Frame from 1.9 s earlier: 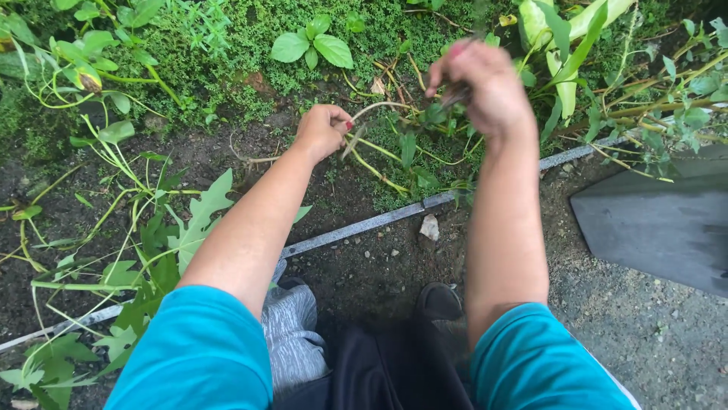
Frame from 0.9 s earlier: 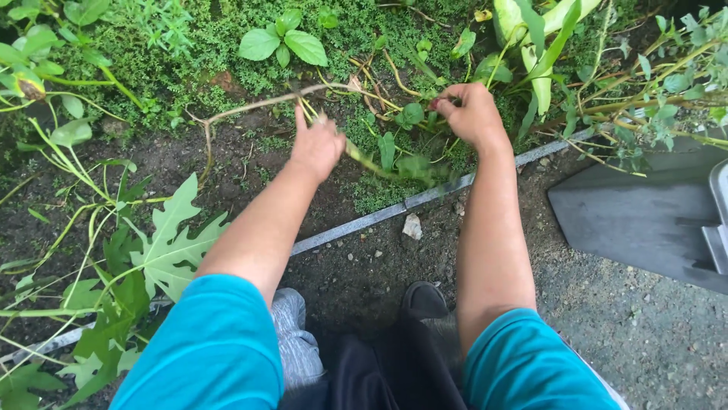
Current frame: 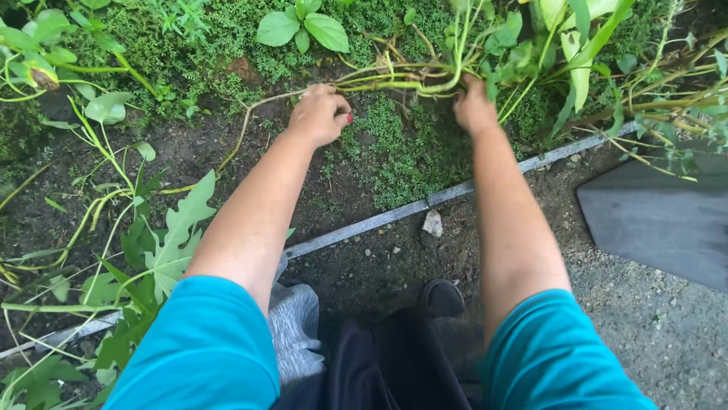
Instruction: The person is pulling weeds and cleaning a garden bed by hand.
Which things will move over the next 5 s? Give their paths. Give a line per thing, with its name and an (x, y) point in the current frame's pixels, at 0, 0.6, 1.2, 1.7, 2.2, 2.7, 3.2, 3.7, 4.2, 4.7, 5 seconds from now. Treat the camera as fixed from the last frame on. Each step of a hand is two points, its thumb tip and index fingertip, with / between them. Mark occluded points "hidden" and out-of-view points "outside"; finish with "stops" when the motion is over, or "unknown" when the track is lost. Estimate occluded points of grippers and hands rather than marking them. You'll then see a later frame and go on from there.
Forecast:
long trailing vine with yellow-green stems: (381, 80) (352, 79) (363, 79) (366, 89) (357, 97) (348, 98) stops
clump of weeds with soil: (464, 89) (462, 91) (399, 129) (398, 117) (394, 132) (364, 135) (367, 132) (367, 144) (374, 138) (349, 142) (350, 137)
left hand: (349, 122)/(348, 114) (325, 67)/(302, 47) (308, 117)/(304, 103) (293, 131)/(289, 119) (288, 128)/(285, 119) (312, 129)/(311, 122) (307, 129)/(303, 120) (306, 130)/(300, 119) (301, 130)/(296, 121) (299, 129)/(295, 120) (295, 128)/(292, 121)
right hand: (462, 92)/(464, 77) (464, 96)/(449, 87) (395, 139)/(394, 124) (390, 135)/(394, 111) (389, 133)/(386, 123) (358, 137)/(362, 132) (362, 126)/(365, 115) (364, 158)/(367, 137) (364, 148)/(370, 122) (338, 155)/(340, 150) (344, 152)/(348, 134)

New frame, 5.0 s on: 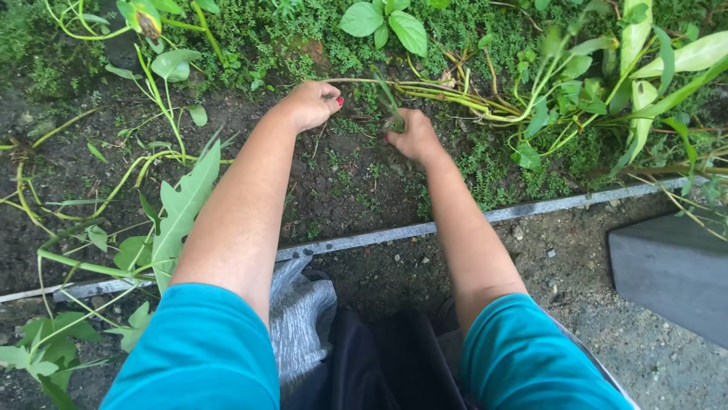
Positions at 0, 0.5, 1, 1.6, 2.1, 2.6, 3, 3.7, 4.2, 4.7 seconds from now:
long trailing vine with yellow-green stems: (404, 85) (414, 88) (412, 85) (415, 87) (411, 86) (410, 81) (424, 51) (425, 57) (421, 70) (429, 87)
clump of weeds with soil: (395, 123) (390, 110) (374, 115) (437, 124) (340, 141) (385, 125) (398, 130) (398, 97) (417, 134) (399, 156)
left hand: (343, 105)/(339, 95) (333, 110)/(337, 107) (333, 104)/(335, 103) (317, 106)/(332, 88) (321, 100)/(331, 91) (353, 106)/(357, 102) (354, 91)/(380, 59) (350, 91)/(382, 64) (354, 100)/(384, 73) (373, 114)/(396, 88)
right hand: (386, 137)/(393, 120) (376, 117)/(377, 109) (359, 118)/(361, 109) (430, 114)/(431, 110) (335, 148)/(339, 140) (377, 132)/(386, 125) (393, 130)/(398, 118) (387, 103)/(402, 83) (408, 145)/(411, 128) (396, 169)/(393, 160)

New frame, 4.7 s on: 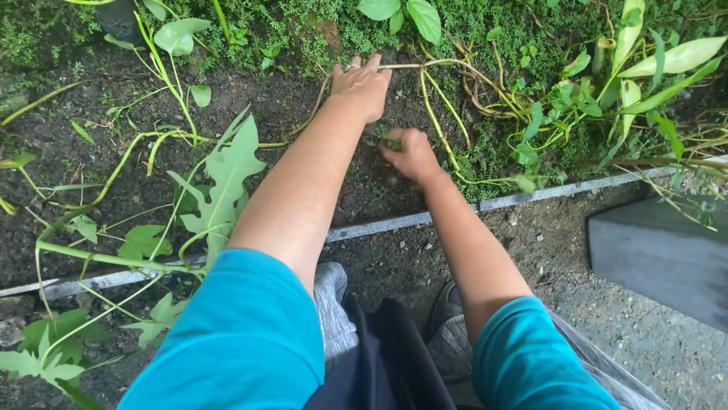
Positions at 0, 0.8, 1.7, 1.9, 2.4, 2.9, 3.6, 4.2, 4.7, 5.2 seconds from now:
long trailing vine with yellow-green stems: (423, 71) (425, 65) (445, 64) stops
clump of weeds with soil: (390, 142) (365, 144) (378, 140) (387, 150) (406, 142) (403, 159) (348, 190) (340, 165) (350, 126) (325, 177)
left hand: (364, 98)/(387, 71) (347, 93)/(375, 61) (352, 127)/(360, 106) (352, 128)/(358, 106) (350, 130)/(356, 107) (351, 130)/(358, 108) (348, 132)/(354, 109) (342, 124)/(347, 103) (340, 121)/(345, 100) (340, 115)/(345, 98)
right hand: (387, 156)/(383, 147) (354, 157)/(364, 140) (370, 151)/(373, 140) (377, 161)/(379, 152) (392, 153)/(395, 147) (397, 174)/(403, 167) (360, 199)/(341, 190) (348, 175)/(338, 165) (341, 148)/(339, 135) (325, 194)/(326, 182)

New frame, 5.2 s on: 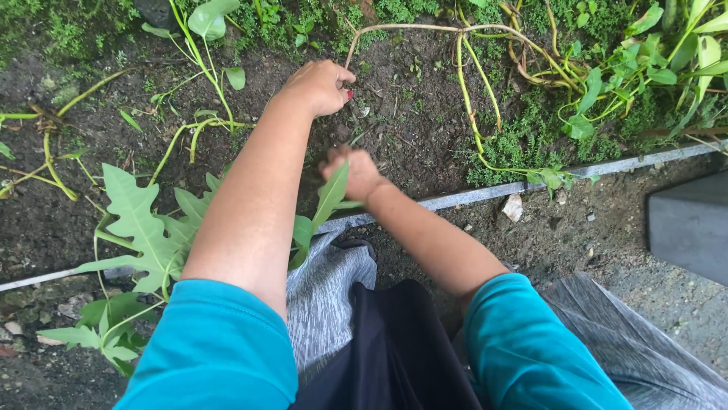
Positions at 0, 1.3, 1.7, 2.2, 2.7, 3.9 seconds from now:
clump of weeds with soil: (333, 162) (349, 108) (340, 169) (319, 146) (310, 155) (375, 121)
left hand: (348, 96)/(353, 77) (337, 87)/(347, 70) (344, 91)/(349, 75) (346, 93)/(351, 76) (344, 92)/(353, 75) (326, 110)/(334, 109)
right hand: (334, 179)/(334, 167) (341, 129)/(338, 115) (335, 186)/(335, 176) (320, 157)/(311, 147) (301, 159)/(298, 147) (375, 142)/(362, 132)

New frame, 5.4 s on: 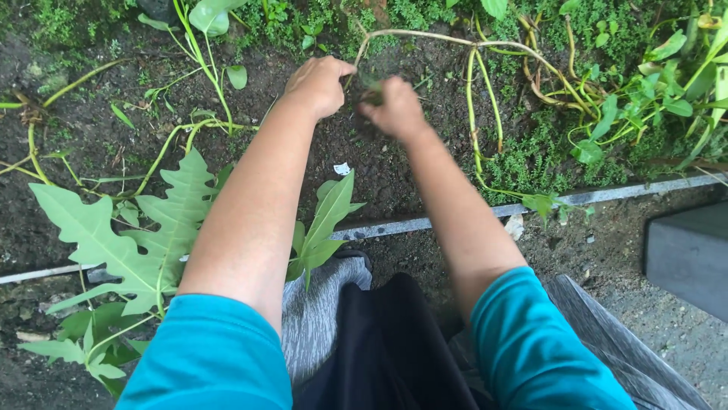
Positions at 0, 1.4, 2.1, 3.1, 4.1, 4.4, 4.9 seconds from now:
long trailing vine with yellow-green stems: (473, 49) (473, 49) (473, 49) (503, 29) stops
clump of weeds with soil: (373, 96) (373, 109) (422, 101) (451, 82) (436, 99) (409, 106) (399, 122)
left hand: (330, 95)/(356, 71) (359, 84)/(382, 69) (361, 83)/(385, 69) (387, 77)/(382, 11) (398, 78)/(416, 50) (397, 80)/(416, 52) (402, 92)/(419, 75)
right hand: (361, 105)/(366, 97) (365, 127)/(363, 116) (405, 113)/(406, 102) (436, 92)/(445, 78) (425, 109)/(429, 94) (406, 121)/(407, 108) (392, 137)/(393, 121)

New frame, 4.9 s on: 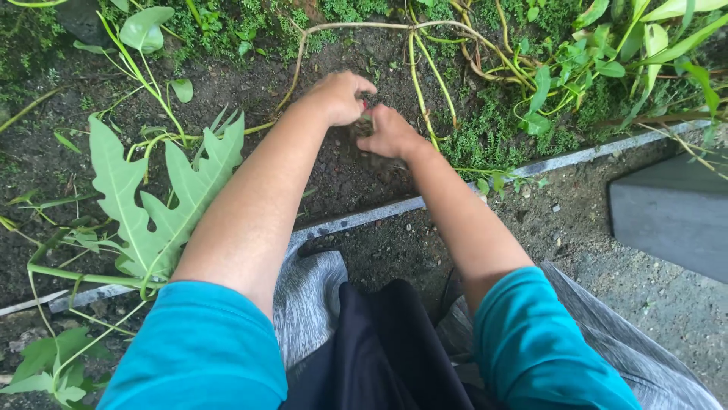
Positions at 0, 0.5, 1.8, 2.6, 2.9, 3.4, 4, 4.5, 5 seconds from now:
long trailing vine with yellow-green stems: (413, 32) (413, 32) (427, 36) (426, 44) (423, 41) (429, 82) stops
clump of weeds with soil: (366, 130) (343, 160) (405, 92) (323, 202) (329, 172) (499, 90) outside outside (666, 258)
gray plastic bin: (677, 213) (677, 213) (677, 213) (677, 213) (677, 213) (677, 213) (677, 213) outside outside
left hand: (361, 102)/(376, 83) (364, 109)/(378, 93) (348, 93)/(360, 77) (342, 92)/(354, 73) (343, 93)/(354, 75) (485, 71)/(487, 48) outside (709, 206)/(706, 209) (612, 252)/(625, 250)
right hand: (361, 145)/(361, 130) (346, 179)/(338, 163) (394, 104)/(397, 88) (332, 216)/(323, 211) (333, 194)/(328, 181) (481, 86)/(482, 76) outside outside (723, 209)/outside

